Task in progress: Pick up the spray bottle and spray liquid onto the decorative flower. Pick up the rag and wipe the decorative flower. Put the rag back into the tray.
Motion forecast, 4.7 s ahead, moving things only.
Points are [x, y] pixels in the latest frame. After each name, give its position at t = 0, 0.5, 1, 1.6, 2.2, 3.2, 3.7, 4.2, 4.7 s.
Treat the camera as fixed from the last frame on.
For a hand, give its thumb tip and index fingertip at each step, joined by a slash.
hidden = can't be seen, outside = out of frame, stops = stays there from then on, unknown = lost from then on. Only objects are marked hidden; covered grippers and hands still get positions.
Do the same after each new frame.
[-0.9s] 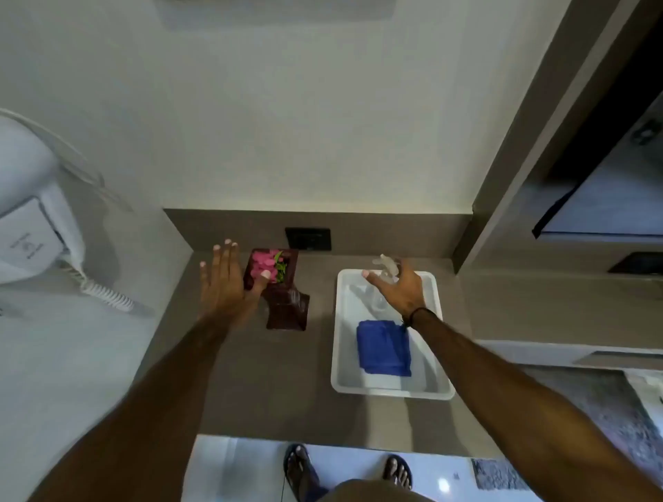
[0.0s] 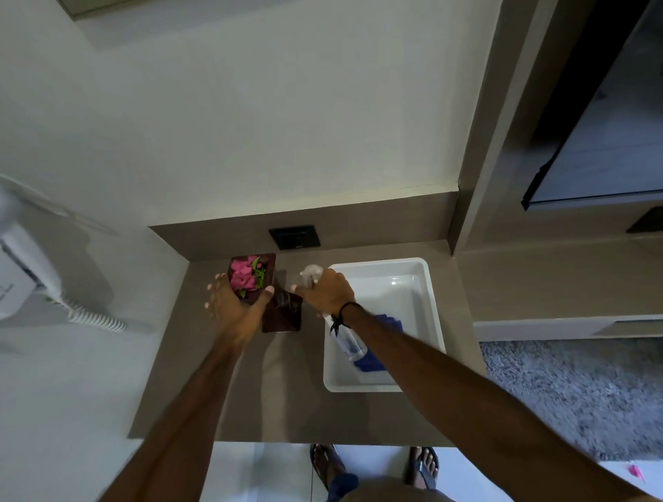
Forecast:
clear spray bottle: [338, 323] [367, 263] [390, 266] stops
blue rag: [379, 342] [379, 342] [379, 342] [373, 345] [302, 281] [293, 292] [281, 274] [285, 301] [334, 301]
left hand: [270, 289]/[229, 276] [269, 289]/[226, 276] [268, 289]/[221, 275] [270, 290]/[224, 276] [266, 288]/[228, 274] [264, 286]/[223, 274] [265, 289]/[224, 275] [263, 288]/[221, 275] [315, 289]/[303, 272]
right hand: [292, 286]/[313, 286] [346, 241]/[352, 250] [369, 269]/[396, 252] [371, 347]/[385, 328] [298, 276]/[303, 280] [290, 310]/[296, 294] [273, 283]/[273, 285] [285, 299]/[287, 301] [333, 296]/[328, 281]

